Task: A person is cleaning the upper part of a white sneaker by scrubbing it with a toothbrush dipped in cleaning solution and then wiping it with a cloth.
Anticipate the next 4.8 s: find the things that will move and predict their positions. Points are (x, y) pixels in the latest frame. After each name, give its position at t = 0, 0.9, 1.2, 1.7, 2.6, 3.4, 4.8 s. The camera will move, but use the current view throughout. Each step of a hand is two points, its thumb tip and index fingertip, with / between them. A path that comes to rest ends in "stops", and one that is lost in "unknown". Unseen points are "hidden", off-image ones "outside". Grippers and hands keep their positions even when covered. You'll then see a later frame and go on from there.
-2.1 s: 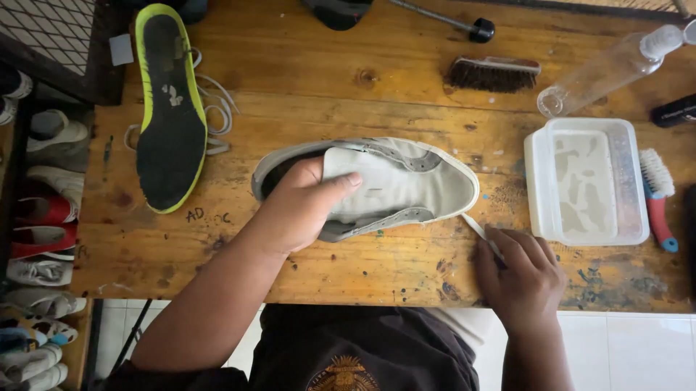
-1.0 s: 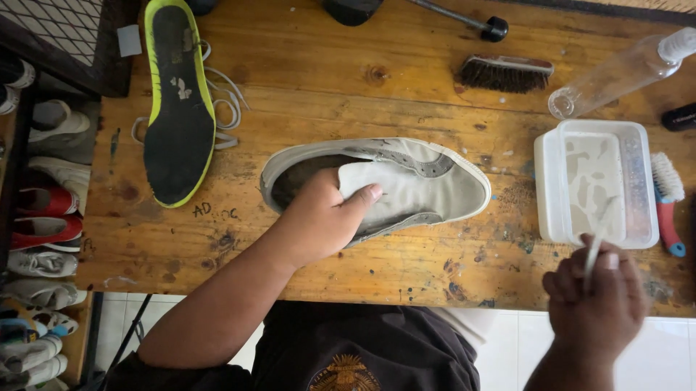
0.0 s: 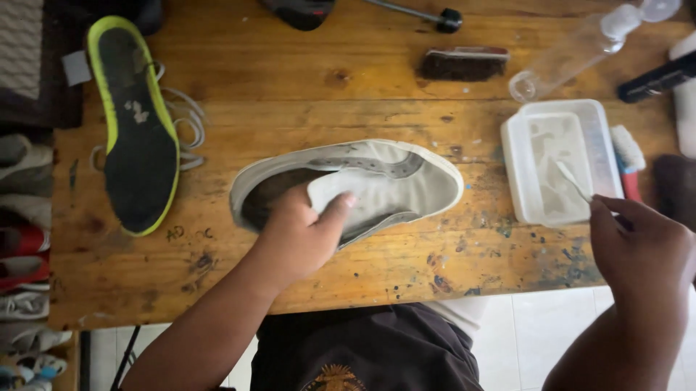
white and grey sneaker: (348, 190) (346, 197) (347, 195) (346, 193) (353, 177) (352, 173) (343, 160)
white toothbrush: (589, 199) (611, 201) (629, 199) (481, 224) (421, 219) (408, 201) (422, 158)
left hand: (349, 195)/(359, 196) (378, 246)/(355, 194) (380, 249)/(351, 194) (380, 233)/(376, 207) (387, 205)/(379, 179) (370, 168)/(359, 161) (345, 152)/(339, 145)
right hand: (601, 206)/(601, 201) (620, 212)/(619, 200) (632, 216)/(634, 196) (486, 230)/(488, 218) (430, 241)/(424, 208) (414, 229)/(405, 207) (429, 175)/(410, 151)

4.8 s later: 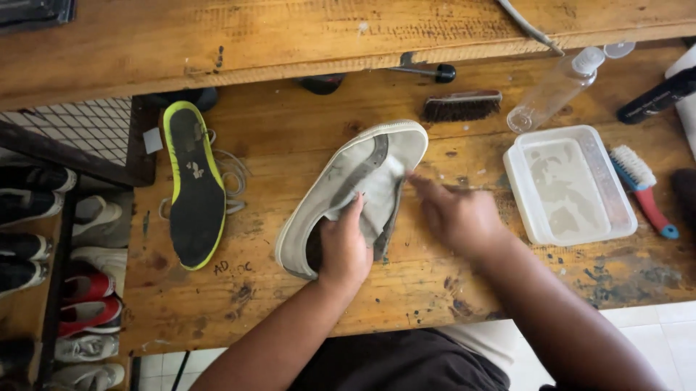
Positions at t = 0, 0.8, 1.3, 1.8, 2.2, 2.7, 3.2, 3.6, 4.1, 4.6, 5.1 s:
white toothbrush: (422, 188) (416, 194) (418, 186) (417, 181) (412, 196) (412, 189) (420, 187) (392, 203) stops
left hand: (354, 188)/(350, 183) (362, 188)/(349, 176) (361, 187)/(350, 173) (363, 191)/(350, 176) (355, 185)/(349, 175) (355, 183)/(349, 173) (354, 179)/(347, 167) (355, 184)/(350, 174) (359, 180)/(351, 167) (354, 186)/(346, 175) (360, 181)/(351, 171)
right hand: (430, 202)/(410, 183) (418, 211)/(398, 186) (423, 194)/(401, 178) (422, 191)/(402, 177) (413, 209)/(399, 199) (413, 205)/(399, 196) (424, 200)/(408, 188) (401, 217)/(379, 203) (403, 217)/(380, 206) stops

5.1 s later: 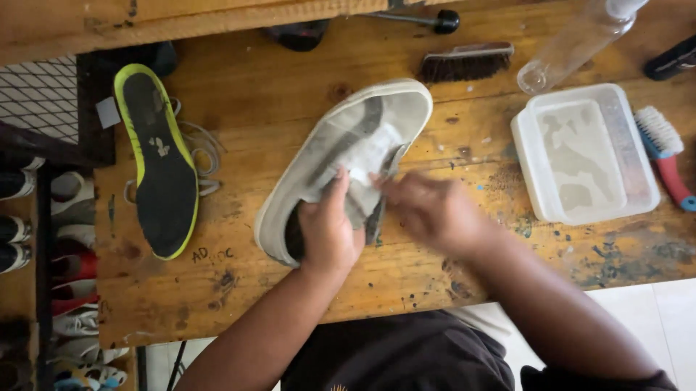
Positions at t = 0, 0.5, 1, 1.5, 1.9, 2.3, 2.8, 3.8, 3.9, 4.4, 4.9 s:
white toothbrush: (388, 187) (391, 184) (394, 182) (403, 176) (416, 165) (417, 162) (408, 168) (418, 154) (393, 186) (392, 180) (386, 182)
left hand: (348, 160)/(338, 147) (341, 164)/(333, 149) (349, 159)/(337, 141) (356, 169)/(345, 152) (349, 163)/(336, 144) (344, 157)/(337, 141) (341, 151)/(332, 134) (342, 156)/(334, 138) (342, 156)/(334, 137) (339, 156)/(333, 139) (338, 159)/(333, 145)
right hand: (397, 202)/(374, 191) (398, 202)/(382, 196) (406, 192)/(378, 191) (400, 185)/(379, 176) (412, 185)/(398, 179) (426, 178)/(412, 171) (411, 184)/(397, 175) (420, 167)/(405, 154) (391, 203)/(377, 196) (394, 201)/(380, 195) (387, 198)/(377, 199)

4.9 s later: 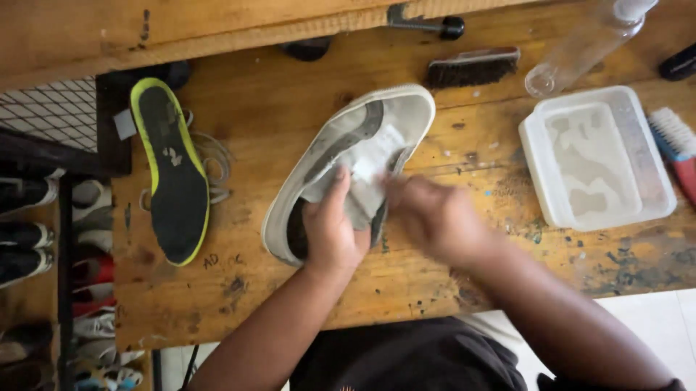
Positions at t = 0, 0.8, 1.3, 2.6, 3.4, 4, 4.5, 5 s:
white toothbrush: (393, 187) (391, 199) (391, 189) (419, 168) (422, 152) (430, 154) (475, 184) (505, 229)
left hand: (344, 163)/(340, 150) (346, 160)/(339, 144) (345, 162)/(338, 144) (352, 165)/(344, 147) (354, 158)/(342, 138) (353, 162)/(342, 144) (365, 164)/(351, 151) (363, 169)/(355, 149)
right hand: (393, 203)/(383, 204) (399, 213)/(385, 212) (400, 204)/(387, 204) (424, 185)/(416, 183) (423, 165)/(410, 157) (433, 162)/(419, 152) (487, 199)/(477, 183) (664, 248)/(679, 239)

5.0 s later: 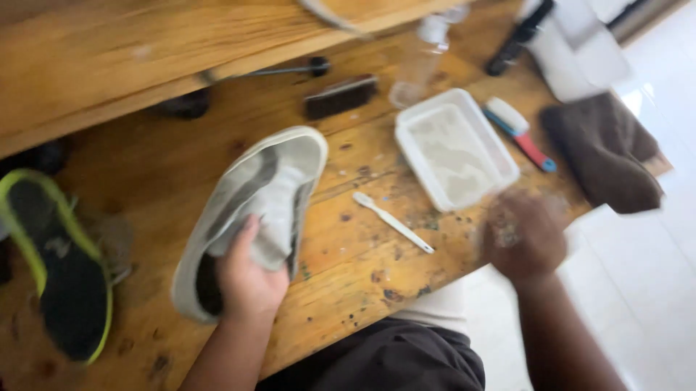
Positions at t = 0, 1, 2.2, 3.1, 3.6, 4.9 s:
white and grey sneaker: (253, 217) (243, 223) (246, 232) (236, 236) (233, 236) (252, 228)
dark brown cloth: (601, 149) hidden (268, 194) (247, 250) (292, 226) (309, 133)
left hand: (254, 216)/(245, 200) (233, 218)/(241, 191) (240, 221)/(254, 207) (238, 219)/(253, 208) (229, 220)/(242, 210) (243, 229)/(250, 213)

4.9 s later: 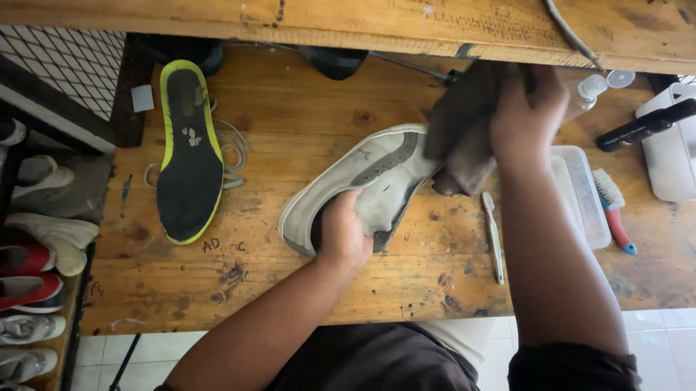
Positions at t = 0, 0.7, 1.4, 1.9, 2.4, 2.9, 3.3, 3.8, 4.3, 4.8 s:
white and grey sneaker: (363, 188) (366, 190) (383, 207) (390, 216) (388, 223) (399, 207) (412, 194) (410, 194) (419, 173) (428, 174)
dark brown cloth: (470, 125) (391, 100) (489, 155) stops
left hand: (358, 186)/(365, 175) (355, 183)/(368, 173) (389, 178)/(389, 180) (404, 169)/(389, 179) (429, 209)/(375, 210) (424, 187)/(402, 173) (377, 180)/(377, 173) (372, 175)/(364, 152) (422, 231)/(411, 192) (419, 223)/(390, 175)
right hand: (512, 67)/(509, 72) (390, 92)/(384, 74) (447, 208)/(458, 180) (468, 296)/(455, 196) (453, 343)/(436, 201) (444, 309)/(447, 198) (450, 306)/(454, 191) (454, 305)/(457, 194) (458, 294)/(474, 184) (445, 294)/(492, 188)

